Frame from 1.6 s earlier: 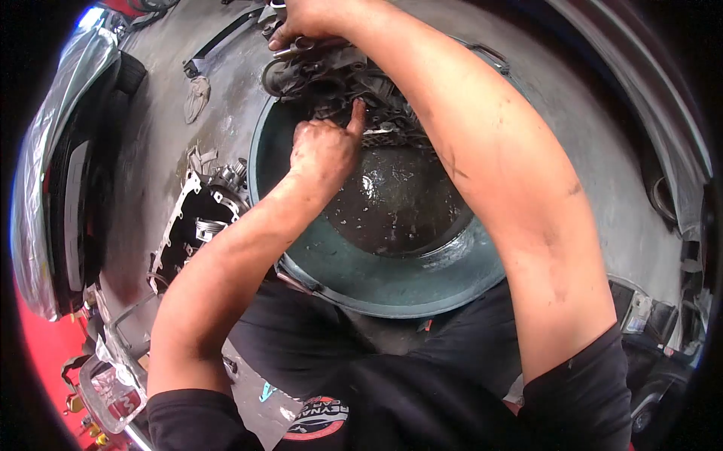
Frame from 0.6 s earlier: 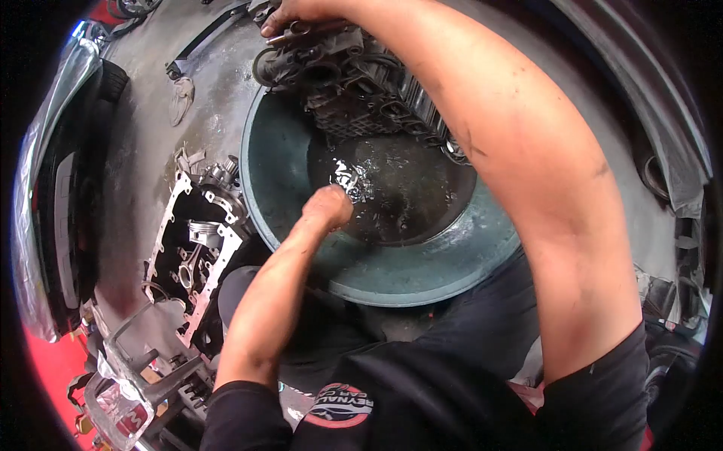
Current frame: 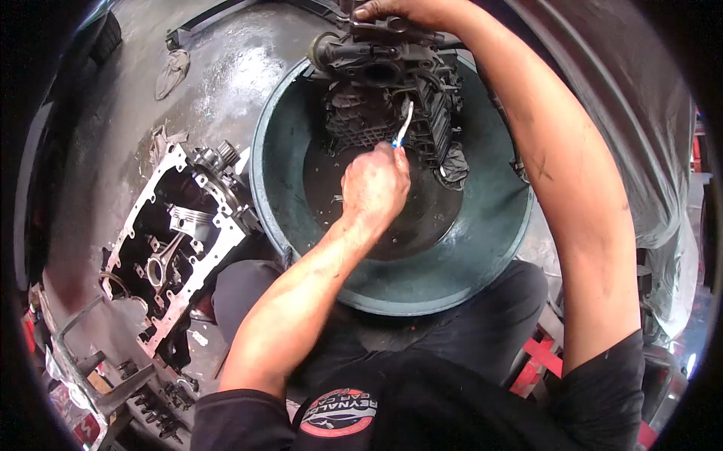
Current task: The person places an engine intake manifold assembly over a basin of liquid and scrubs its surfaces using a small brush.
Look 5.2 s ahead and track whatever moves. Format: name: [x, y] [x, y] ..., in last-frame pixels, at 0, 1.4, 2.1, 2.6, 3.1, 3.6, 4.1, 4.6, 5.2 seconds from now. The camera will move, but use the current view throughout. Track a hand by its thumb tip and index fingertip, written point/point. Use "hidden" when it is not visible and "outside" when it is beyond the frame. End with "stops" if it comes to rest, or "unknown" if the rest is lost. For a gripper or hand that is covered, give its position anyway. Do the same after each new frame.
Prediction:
black engine intake manifold assembly: [390, 88] [406, 82] [410, 80] [398, 79] [374, 73] [371, 75] [374, 73] [357, 72] [386, 59]
blue and white toothbrush: [399, 138] [401, 142] [375, 101] [361, 110] [370, 106] [372, 100] [344, 103] [368, 103] [367, 119]
left hand: [400, 148]/[387, 163] [398, 153]/[382, 165] [371, 106]/[378, 131] [367, 120]/[342, 112] [361, 123]/[364, 139] [366, 123]/[361, 123] [346, 128]/[332, 134] [367, 130]/[356, 133] [356, 141]/[378, 83]

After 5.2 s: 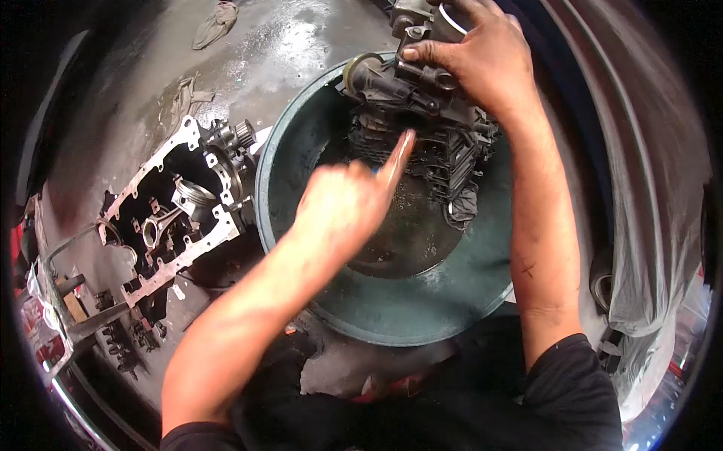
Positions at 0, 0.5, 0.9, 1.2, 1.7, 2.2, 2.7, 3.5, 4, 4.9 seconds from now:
black engine intake manifold assembly: [420, 115] [435, 143] [460, 183] [447, 174] [427, 193] [383, 194] [391, 199] [374, 197] [366, 206] [369, 204]
blue and white toothbrush: [382, 169] [400, 196] [339, 211] [387, 259] [404, 221] [377, 259] [365, 239] [352, 196] [347, 206] [343, 200]
left hand: [365, 187]/[406, 133] [377, 227]/[411, 179] [349, 220]/[341, 219] [389, 295]/[377, 282] [394, 240]/[399, 232] [372, 267]/[379, 269] [371, 251]/[366, 243] [372, 205]/[369, 192] [376, 215]/[378, 210] [381, 207]/[378, 207]
right hand: [419, 55]/[454, 3] [430, 69]/[463, 17] [446, 104]/[470, 32] [414, 92]/[451, 25] [392, 128]/[430, 42] [369, 155]/[414, 63] [371, 155]/[420, 62] [358, 172]/[399, 79] [354, 178]/[400, 86] [357, 185]/[398, 99]

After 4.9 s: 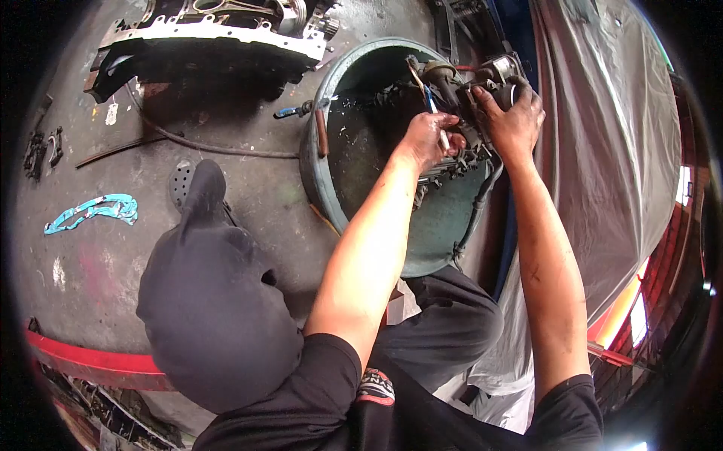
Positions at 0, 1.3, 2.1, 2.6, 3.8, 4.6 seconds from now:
blue and white toothbrush: [429, 101] [414, 136] [448, 130] [445, 125] [433, 122] [435, 124]
left hand: [454, 119]/[447, 119] [422, 149]/[419, 145] [447, 141]/[438, 137] [450, 136]/[436, 133] stops
right hand: [478, 92]/[519, 82] [494, 84]/[525, 75] stops

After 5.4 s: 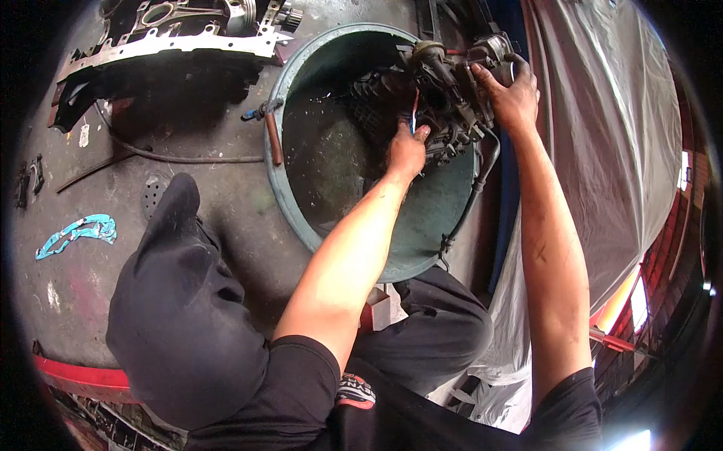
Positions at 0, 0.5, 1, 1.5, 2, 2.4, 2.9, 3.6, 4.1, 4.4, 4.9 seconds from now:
black engine intake manifold assembly: [436, 99] [436, 100] [430, 107] [421, 147] [419, 142] [422, 140] [463, 135] [468, 143] stops
blue and white toothbrush: [413, 117] [413, 116] [398, 137] [385, 189] [351, 153] [347, 125] [419, 126] [451, 146] [407, 152] [403, 152] [407, 168]
left hand: [427, 129]/[407, 119] [426, 127]/[406, 119] [412, 144]/[400, 137] [394, 188]/[397, 187] [369, 170]/[372, 159] [361, 128]/[366, 128] [437, 140]/[438, 126] [461, 156]/[459, 142] [417, 158]/[403, 170] [404, 155]/[399, 152] [430, 170]/[422, 155]
right hand: [474, 70]/[512, 57] [473, 69]/[512, 59] [464, 89]/[505, 73] [426, 193]/[464, 170] [420, 203]/[455, 174] [431, 197]/[465, 169] [517, 186]/[551, 173] [537, 187]/[550, 178] [535, 164]/[549, 155] stops

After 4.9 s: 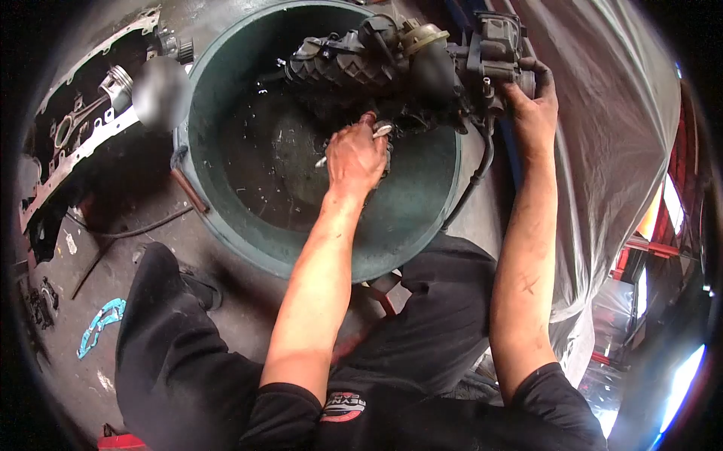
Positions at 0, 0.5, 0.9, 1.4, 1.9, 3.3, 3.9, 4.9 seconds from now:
black engine intake manifold assembly: [409, 79] [401, 73] [400, 74] [403, 70] [434, 84] [454, 120] [473, 110] [424, 103]
blue and white toothbrush: [356, 143] [366, 139] [368, 141] [367, 137] [269, 108] [315, 209] [272, 231] [343, 165]
left hand: [383, 134]/[369, 120] [392, 130]/[382, 116] [390, 132]/[383, 122] [394, 122]/[377, 105] [272, 117]/[256, 109] [311, 183]/[309, 186] [278, 216]/[270, 222] [343, 177]/[331, 175]
right hand: [500, 78]/[517, 62] [498, 78]/[514, 63] [496, 79]/[512, 62] [495, 77]/[514, 60] [498, 77]/[522, 60] [507, 87]/[528, 64] [517, 86]/[540, 61] [498, 75]/[529, 56]

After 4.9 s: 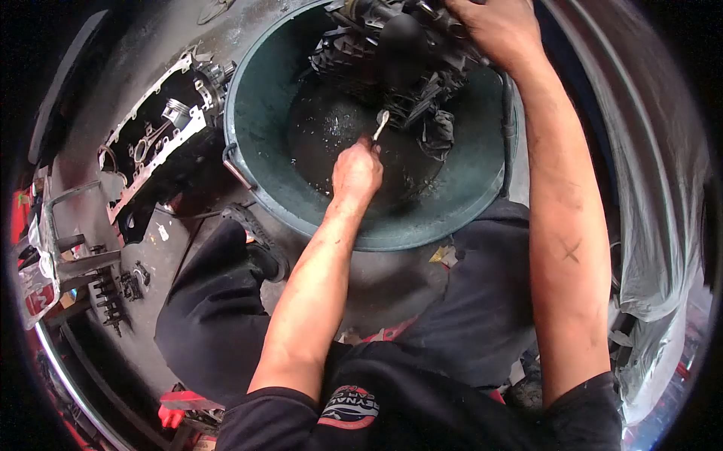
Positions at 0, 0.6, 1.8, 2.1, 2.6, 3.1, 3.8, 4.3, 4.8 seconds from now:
black engine intake manifold assembly: [401, 54] [384, 50] [369, 56] [380, 53] stops
blue and white toothbrush: [376, 135] [380, 126] [377, 125] [384, 120] [404, 115] [401, 113] [407, 115] [403, 117] [409, 112]
left hand: [376, 146]/[368, 147] [382, 133]/[371, 143] [376, 134]/[368, 139] [386, 126]/[376, 132] [404, 119]/[394, 134] [400, 114]/[394, 122] [406, 120]/[402, 132] stops
right hand: outside outside outside outside [447, 1]/outside [468, 5]/outside outside stops

